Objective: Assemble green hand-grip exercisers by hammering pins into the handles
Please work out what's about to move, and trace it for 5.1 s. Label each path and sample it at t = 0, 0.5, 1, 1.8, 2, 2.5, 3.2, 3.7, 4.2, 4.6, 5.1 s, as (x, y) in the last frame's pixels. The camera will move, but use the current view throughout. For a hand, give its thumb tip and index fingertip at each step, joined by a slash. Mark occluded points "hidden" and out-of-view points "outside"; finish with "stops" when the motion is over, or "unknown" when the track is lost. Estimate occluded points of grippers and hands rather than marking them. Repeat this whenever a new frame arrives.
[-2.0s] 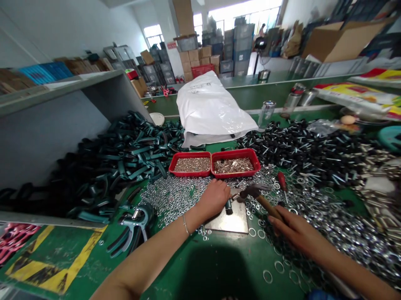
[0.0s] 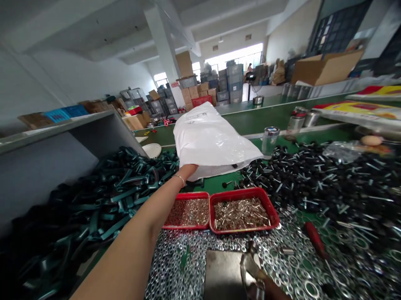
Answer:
claw hammer with wooden handle: (254, 257) (254, 257) (254, 257) hidden hidden hidden hidden outside hidden hidden hidden
green hooked hand-grip handle: hidden hidden (207, 179) outside outside (229, 270) outside (221, 291) stops

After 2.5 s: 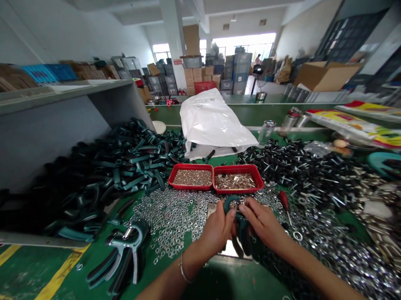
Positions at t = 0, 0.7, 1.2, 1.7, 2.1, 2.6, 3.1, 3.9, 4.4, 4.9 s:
claw hammer with wooden handle: hidden hidden (286, 225) (281, 222) (281, 222) (281, 222) (281, 222) (266, 219) (270, 219) (262, 224)
green hand-grip handle with spring: (243, 229) (232, 251) (231, 235) (231, 233) (231, 233) (231, 233) (231, 233) (231, 234) (234, 235) (235, 234)
green hooked hand-grip handle: (227, 208) (220, 238) (219, 223) (218, 224) (218, 224) (218, 224) (218, 224) (225, 216) (229, 214) (224, 218)
left hand: (232, 209)/(230, 208) (234, 251)/(230, 232) (229, 208)/(226, 204) (226, 179)/(224, 181) (231, 178)/(229, 180) (229, 179)/(230, 180) (227, 174)/(228, 173) (228, 218)/(225, 222) (239, 235)/(233, 228) (231, 243)/(232, 222)
right hand: (241, 206)/(243, 215) (252, 238)/(246, 225) (275, 219)/(269, 212) (237, 179)/(238, 181) (234, 181)/(235, 181) (247, 173)/(243, 173) (238, 209)/(240, 213) (249, 209)/(250, 206) (272, 222)/(275, 223) (266, 226)/(270, 234)

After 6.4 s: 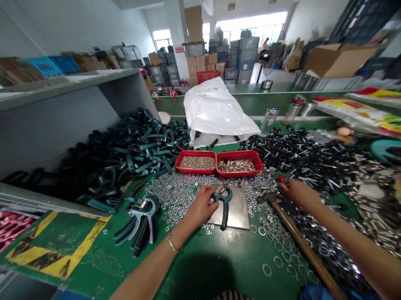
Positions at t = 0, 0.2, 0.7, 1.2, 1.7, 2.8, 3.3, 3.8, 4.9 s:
claw hammer with wooden handle: (291, 227) (291, 227) (291, 227) (291, 227) (291, 227) (280, 222) (283, 222) (290, 222) (257, 206)
green hand-grip handle with spring: (216, 198) (224, 202) (223, 203) (223, 203) (223, 203) (225, 210) (228, 208) (227, 209) (225, 206)
green hooked hand-grip handle: (226, 208) (238, 209) stops
left hand: (219, 204)/(220, 192) (227, 207)/(228, 197) (195, 163)/(193, 161) (189, 159)/(190, 160) (189, 159)/(190, 160) (230, 198)/(228, 198) (230, 198)/(226, 199) (229, 203)/(231, 201) (195, 158)/(194, 156)
right hand: (279, 183)/(286, 190) (281, 183)/(286, 189) (209, 163)/(211, 165) (201, 161)/(202, 162) (231, 193)/(232, 195) (255, 203)/(251, 201) (285, 224)/(283, 217) (287, 217)/(285, 225) (257, 211)/(262, 220)

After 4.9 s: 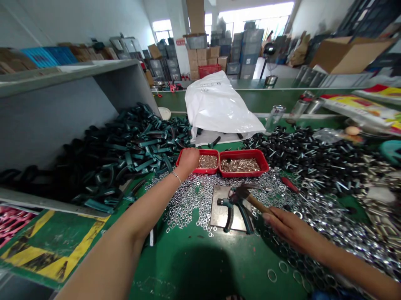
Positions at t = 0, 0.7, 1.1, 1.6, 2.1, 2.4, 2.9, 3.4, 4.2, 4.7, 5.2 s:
claw hammer with wooden handle: (262, 208) (272, 214) (271, 215) (271, 209) (255, 186) (262, 203) (271, 206) (282, 209) stops
green hand-grip handle with spring: (229, 208) (231, 208) (230, 208) (231, 209) (231, 209) (230, 205) (226, 204) (122, 229) hidden hidden hidden
green hooked hand-grip handle: (244, 214) (246, 212) (246, 212) (246, 213) (244, 212) (246, 215) (240, 217) (136, 241) hidden hidden hidden
stack of green hand-grip exercisers: (150, 233) (150, 233) (150, 233) (150, 233) (150, 233) (150, 233) (150, 233) (150, 233) (66, 271) (81, 268) outside
left hand: (197, 156)/(196, 154) (232, 184)/(231, 187) (233, 185)/(230, 188) (236, 192)/(232, 187) (236, 205)/(229, 197) (236, 207)/(226, 200) (230, 215)/(226, 211) (124, 241)/(122, 230) (111, 229)/(104, 238) (120, 230)/(135, 231) (170, 298)/(164, 254)
right hand: (264, 215)/(268, 225) (274, 222)/(273, 231) (273, 222)/(272, 232) (277, 215)/(280, 225) (259, 193)/(262, 201) (265, 207)/(268, 213) unknown

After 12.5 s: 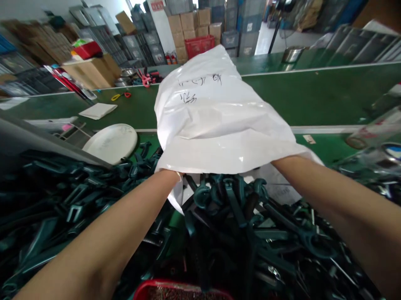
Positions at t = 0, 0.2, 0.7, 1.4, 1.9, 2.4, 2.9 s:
bunch of loose green handles: hidden hidden hidden (231, 267) outside stops

